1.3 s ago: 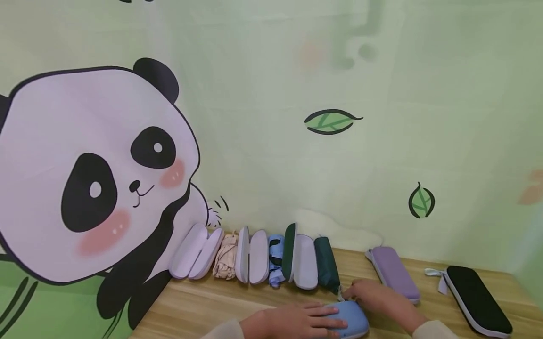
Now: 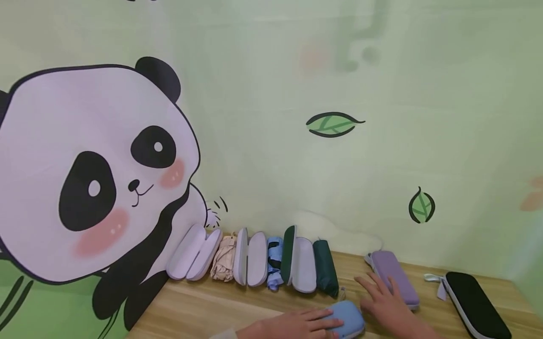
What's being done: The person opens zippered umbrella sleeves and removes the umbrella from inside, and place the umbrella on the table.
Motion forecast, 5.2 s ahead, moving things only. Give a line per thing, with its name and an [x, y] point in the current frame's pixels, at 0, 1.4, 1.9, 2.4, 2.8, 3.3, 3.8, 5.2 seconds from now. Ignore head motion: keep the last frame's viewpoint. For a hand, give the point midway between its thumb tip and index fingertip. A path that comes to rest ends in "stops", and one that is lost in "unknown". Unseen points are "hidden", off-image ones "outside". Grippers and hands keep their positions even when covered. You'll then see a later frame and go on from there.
light blue zippered umbrella case: [333, 323] [329, 318] [327, 323] [315, 317] [334, 325] [336, 318] [339, 315] [338, 312]
left hand: [321, 330] [337, 330] [329, 335] [326, 317] [324, 317] [327, 318] [329, 313] [335, 316]
right hand: [354, 301] [338, 322] [338, 322] unknown

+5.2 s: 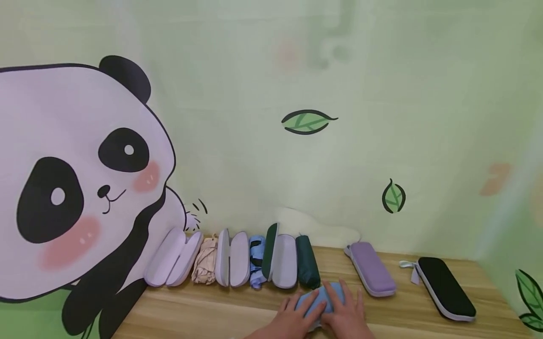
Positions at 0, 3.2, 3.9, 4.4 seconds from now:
light blue zippered umbrella case: [320, 305] hidden [306, 315] [304, 313]
right hand: [316, 316] [336, 281] [334, 283] [324, 286]

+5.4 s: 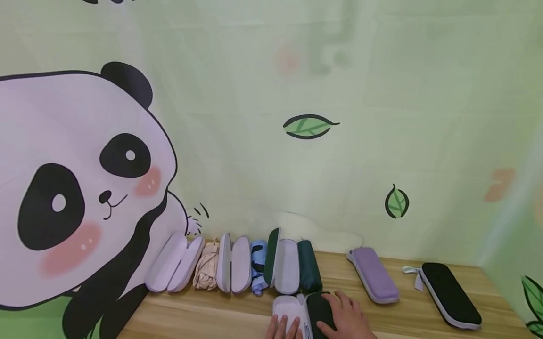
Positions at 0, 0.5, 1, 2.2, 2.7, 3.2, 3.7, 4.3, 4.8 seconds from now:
light blue zippered umbrella case: [305, 319] [304, 320] [305, 322] [305, 320] [307, 317] [308, 322] [311, 325] [331, 323] [336, 300]
black folded umbrella: [322, 318] [322, 319] [321, 320] hidden [351, 311] [353, 323] [360, 325] [375, 325] [377, 308]
left hand: [297, 325] [298, 328] [297, 333] [297, 332] [297, 329] [300, 333] [355, 323] [371, 323] [376, 310]
right hand: [313, 299] [306, 310] [305, 306] unknown

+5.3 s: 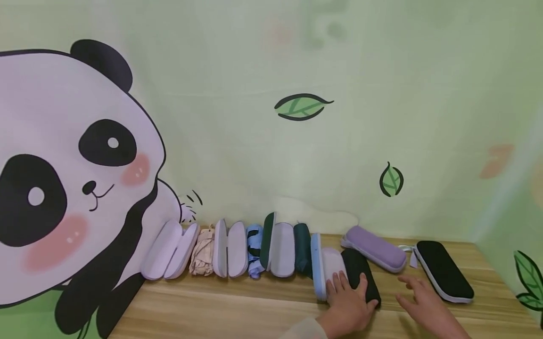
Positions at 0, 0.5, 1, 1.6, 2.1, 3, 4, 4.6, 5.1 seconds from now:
light blue zippered umbrella case: [328, 271] [325, 260] [325, 251] stops
black folded umbrella: [361, 278] [354, 269] [350, 260] stops
purple zippered umbrella case: [376, 249] [376, 249] [376, 249] [376, 249] [376, 249] [381, 256] [382, 254] [381, 258] [379, 279]
left hand: [361, 277] [352, 268] [349, 259] [348, 257] [355, 258] [376, 252] [393, 249] [391, 265] [388, 291]
right hand: [384, 277] [380, 279] [372, 279] [364, 283] [368, 282] [392, 276] [409, 276] [405, 283] [404, 283]

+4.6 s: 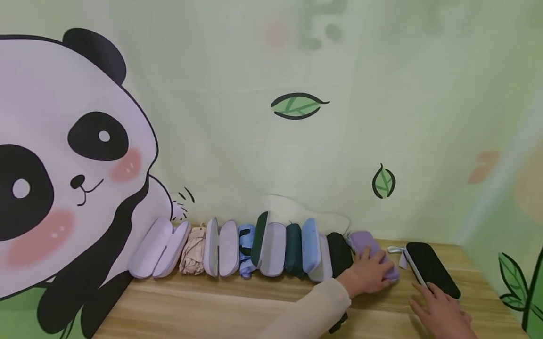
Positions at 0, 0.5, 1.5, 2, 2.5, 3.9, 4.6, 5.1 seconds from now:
purple zippered umbrella case: [373, 257] [373, 278] [335, 313] [316, 315] stops
left hand: [381, 266] [378, 291] [328, 324] [308, 319] stops
right hand: [394, 283] [393, 283] [375, 297] [336, 294] [324, 284] [318, 280] [321, 281] [334, 285]

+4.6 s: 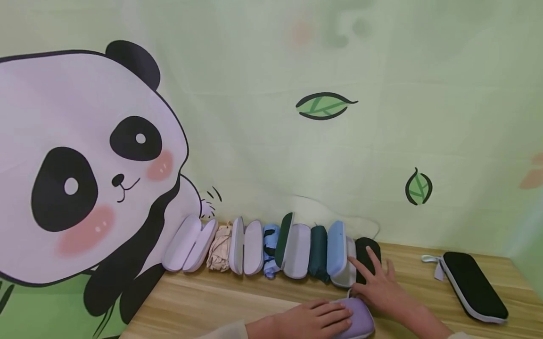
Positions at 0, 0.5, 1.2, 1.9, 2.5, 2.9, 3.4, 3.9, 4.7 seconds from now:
purple zippered umbrella case: [340, 321] [340, 322] [340, 321] [338, 320] [334, 320] [333, 320] [327, 319] [326, 317] [337, 323]
left hand: [333, 324] [334, 323] [333, 323] [335, 323] [334, 321] [324, 323] [323, 324] [321, 314] [322, 309]
right hand: [346, 287] [360, 292] [366, 315] [354, 329] [344, 329] [346, 326] [342, 328] [355, 325] [356, 301]

